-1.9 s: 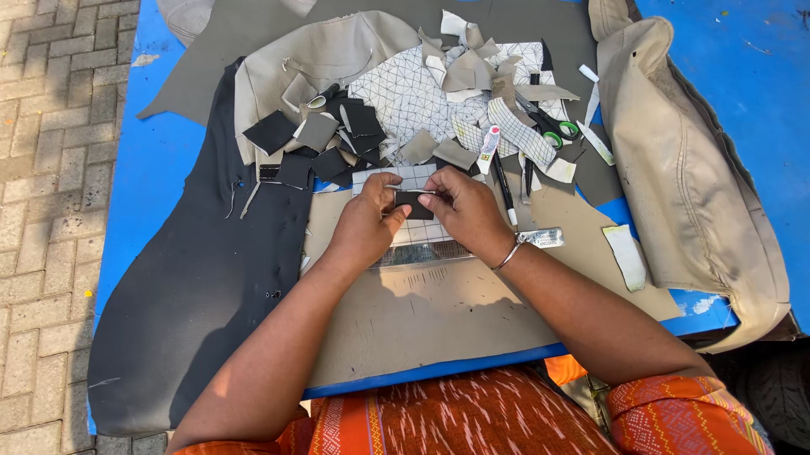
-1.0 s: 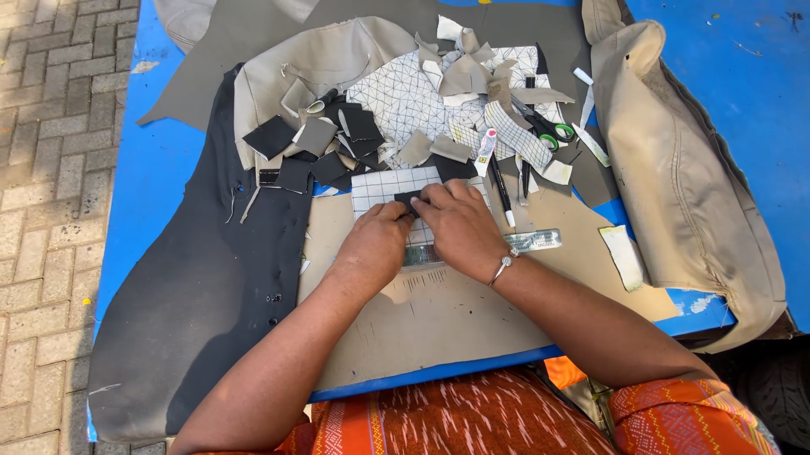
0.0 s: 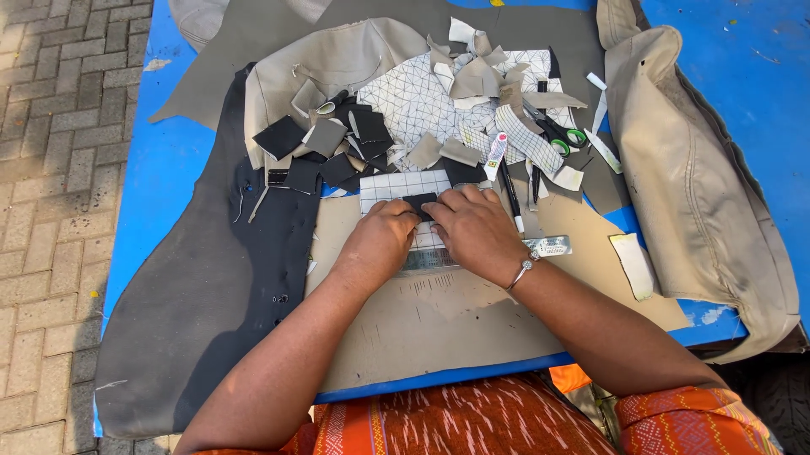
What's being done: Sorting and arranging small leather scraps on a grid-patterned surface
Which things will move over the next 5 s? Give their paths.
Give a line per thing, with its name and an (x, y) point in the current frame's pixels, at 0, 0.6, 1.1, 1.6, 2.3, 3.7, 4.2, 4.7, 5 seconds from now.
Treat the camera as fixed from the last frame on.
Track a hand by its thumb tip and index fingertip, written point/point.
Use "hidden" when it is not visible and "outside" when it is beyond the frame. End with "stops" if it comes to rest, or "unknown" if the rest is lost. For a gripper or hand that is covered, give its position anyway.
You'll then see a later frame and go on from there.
black folded leather scrap: (420, 205) (469, 157) (474, 156) stops
beige leather scrap with white backing: (424, 152) (424, 152) (417, 157) (401, 184) (414, 193) (428, 220) stops
dark leather scrap with yellowish backing: hidden hidden hidden hidden hidden (365, 151) (414, 166) (427, 196) (419, 210)
left hand: (411, 230)/(418, 222) (410, 215)/(408, 195) (405, 216)/(406, 193) (402, 188)/(393, 171) (399, 197)/(396, 168) (361, 162)/(364, 159) (394, 183)/(397, 181) (389, 204)/(392, 195) (365, 175)/(368, 140)
right hand: (436, 228)/(429, 211) (485, 167)/(474, 156) (428, 155)/(420, 146) (412, 188)/(411, 178) (429, 180)/(432, 189) (381, 162)/(380, 164) (442, 155)/(438, 159) (430, 160)/(428, 160) (414, 181)/(411, 178)

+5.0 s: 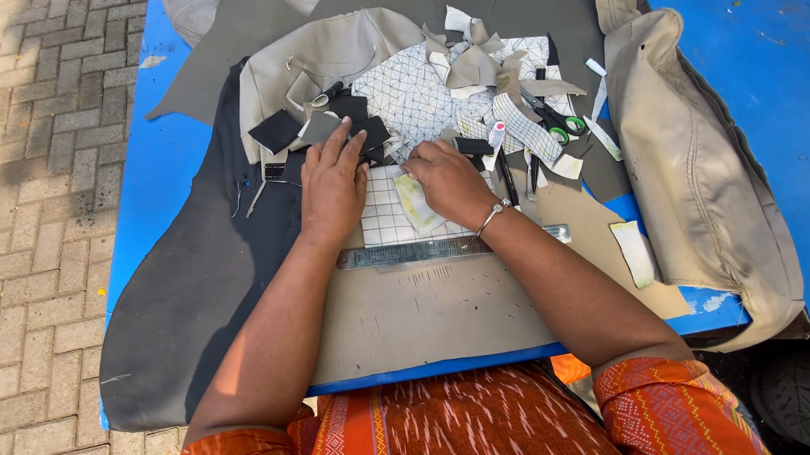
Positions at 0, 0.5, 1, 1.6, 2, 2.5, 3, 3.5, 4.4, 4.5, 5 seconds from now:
dark leather scrap with yellowish backing: (415, 202) (413, 201) (413, 201) (415, 199) (443, 134) (438, 159) stops
black leather scrap with angled corners: (371, 134) (381, 151) (400, 146) (355, 165) (371, 189) (393, 217) (405, 211) (401, 204) stops
left hand: (360, 168)/(362, 133) (362, 152)/(362, 152) (385, 168)/(390, 165) (307, 152)/(316, 145) (330, 156)/(342, 156) (363, 170)/(370, 156) (391, 224)/(394, 215) (389, 227)/(395, 220) (386, 241)/(400, 222) stops
right hand: (409, 173)/(407, 170) (408, 172)/(402, 159) (412, 170)/(412, 163) (405, 216)/(403, 183) (445, 178)/(436, 164) (408, 213)/(403, 206) (419, 208)/(419, 198) (411, 214)/(416, 205) (415, 245)/(415, 219) (411, 247)/(411, 221) (421, 244)/(420, 220)

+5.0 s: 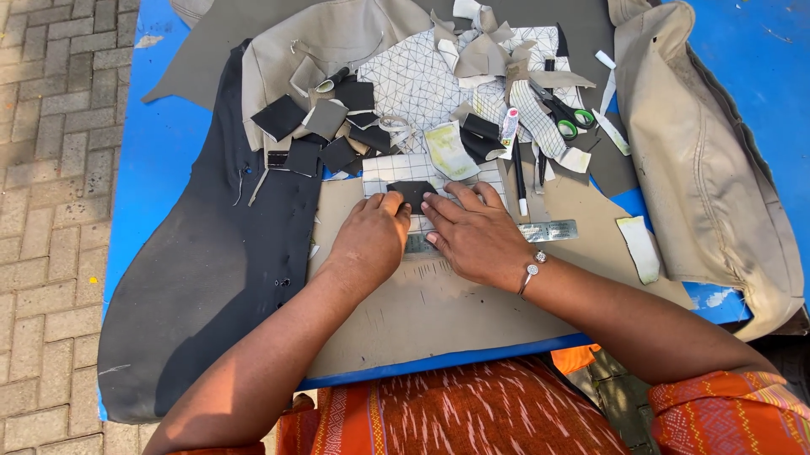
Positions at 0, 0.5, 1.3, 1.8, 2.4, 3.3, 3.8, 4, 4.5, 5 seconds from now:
dark leather scrap with yellowish backing: (451, 150) (451, 150) (417, 196) (414, 209) (403, 206) (412, 198) (408, 200) (409, 199) (412, 204) (465, 109)
black leather scrap with angled corners: (411, 193) (410, 192) (397, 163) (389, 166) (389, 166) (389, 166) (389, 166) (389, 166) (400, 163) (416, 157)
left hand: (393, 229)/(407, 212) (396, 224)/(406, 215) (380, 188)/(391, 172) (415, 259)/(420, 230) (427, 258)/(414, 228) (415, 238)/(417, 213) (417, 243)/(407, 214) (417, 236)/(409, 212) (396, 194)/(400, 179) (399, 175)/(403, 164)
right hand: (428, 235)/(427, 211) (424, 237)/(418, 208) (445, 210)/(434, 209) (417, 206)/(418, 199) (417, 260)/(413, 210) (425, 249)/(421, 216) (430, 235)/(422, 209) (427, 240)/(419, 207) (423, 225)/(417, 207) (475, 120)/(468, 105)

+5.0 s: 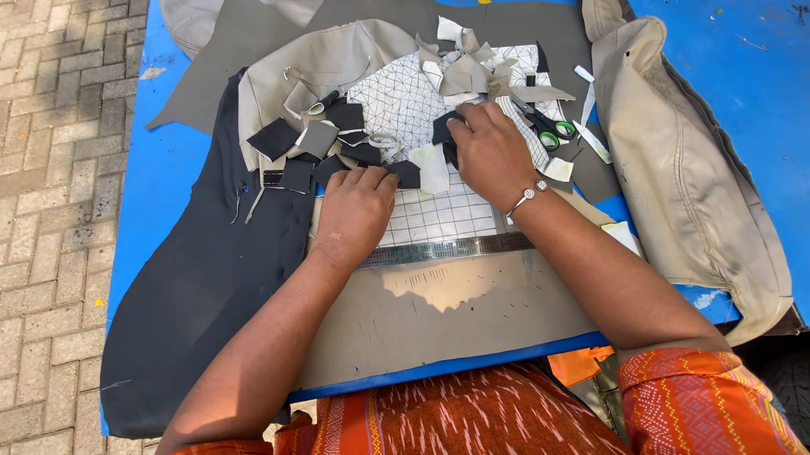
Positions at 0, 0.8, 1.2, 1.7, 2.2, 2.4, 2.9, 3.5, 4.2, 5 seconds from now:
black leather scrap with angled corners: (402, 174) (400, 217) (409, 213) (407, 215) (433, 141) (441, 134) (450, 134) stops
black leather scrap with pale backing: hidden (362, 155) (362, 155) (362, 155) (370, 158) (379, 155) (404, 197) (410, 209) (389, 197) (411, 209)
left hand: (389, 191)/(392, 181) (389, 225)/(386, 208) (394, 241)/(397, 239) (394, 245)/(398, 242) (361, 170)/(364, 153) (374, 162)/(370, 150) (398, 189)/(401, 176) (409, 215)/(414, 196) (385, 192)/(383, 184) (399, 218)/(397, 193)
right hand: (457, 137)/(450, 123) (414, 223)/(406, 204) (425, 244)/(412, 233) (428, 248)/(419, 239) (451, 159)/(443, 145) (455, 150)/(445, 131) (419, 197)/(412, 162) (418, 208)/(413, 173) (411, 205)/(403, 202) (421, 201)/(422, 195)

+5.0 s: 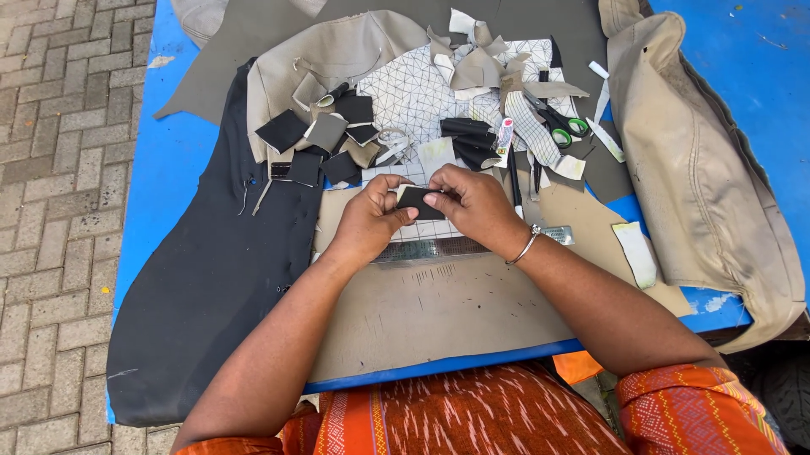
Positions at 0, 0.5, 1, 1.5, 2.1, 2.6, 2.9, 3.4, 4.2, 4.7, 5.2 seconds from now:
black leather scrap with pale backing: (420, 202) (415, 191) (465, 120) (445, 124) stops
grey leather strip with white backing: (340, 168) (340, 168) (346, 168) (408, 186) (414, 197) (423, 223) (407, 194) (410, 202) (411, 209) (412, 203) (412, 203)
white glue tube: (504, 139) (504, 139) (504, 139) (504, 139) (504, 139) (504, 139) (505, 139) (506, 140) (429, 186) (438, 178) (430, 184)
long leather strip with grid backing: (533, 130) (533, 130) (533, 130) (533, 130) (533, 130) (533, 130) (513, 91) (513, 91) (512, 98) stops
left hand: (408, 211)/(407, 187) (408, 202)/(401, 201) (351, 184)/(345, 151) (408, 190)/(399, 187) (408, 194)/(407, 196) (421, 216)/(416, 195) (398, 199)/(390, 196) (405, 217)/(403, 194) (408, 229)/(392, 168) (407, 223)/(406, 214) (408, 223)/(409, 216)
right hand: (431, 195)/(433, 189) (429, 199)/(427, 183) (494, 128)/(479, 109) (414, 203)/(414, 168) (428, 195)/(421, 180) (428, 189)/(410, 170) (492, 135)/(484, 118) (521, 130)/(504, 123) (424, 195)/(418, 183) (435, 178)/(429, 174) (440, 180)/(429, 177)

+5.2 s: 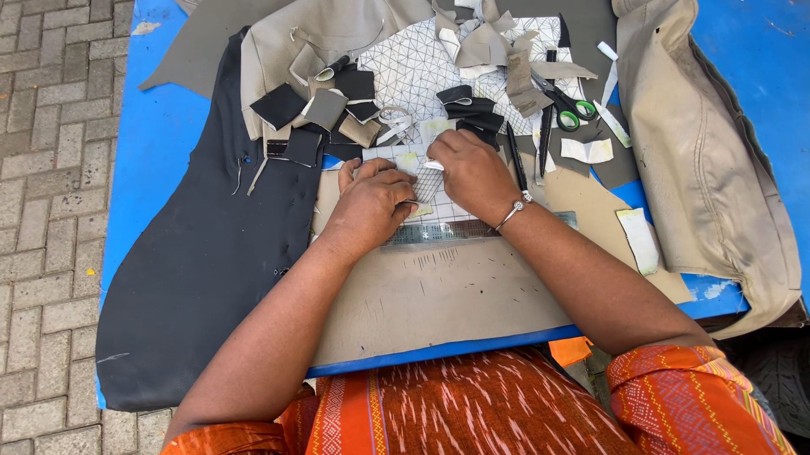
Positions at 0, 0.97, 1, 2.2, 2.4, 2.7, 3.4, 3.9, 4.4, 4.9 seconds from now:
white glue tube: (434, 166) (448, 140) (444, 142) (443, 149) (449, 159) (436, 210) (473, 165) (513, 163) stops
left hand: (410, 206)/(411, 199) (429, 214)/(429, 191) (429, 215)/(429, 191) (426, 219)/(427, 196) (424, 224)/(425, 185) (430, 227)/(423, 183) (431, 222)/(426, 188) (426, 197)/(417, 196) (420, 191)/(409, 166) (419, 216)/(417, 199)
right hand: (444, 161)/(433, 158) (436, 146)/(435, 135) (434, 147)/(432, 136) (453, 143)/(443, 139) (442, 160)/(441, 153) (434, 207)/(425, 203) (474, 167)/(457, 154) (529, 146)/(505, 114) (439, 180)/(436, 154) (427, 172)/(425, 157)

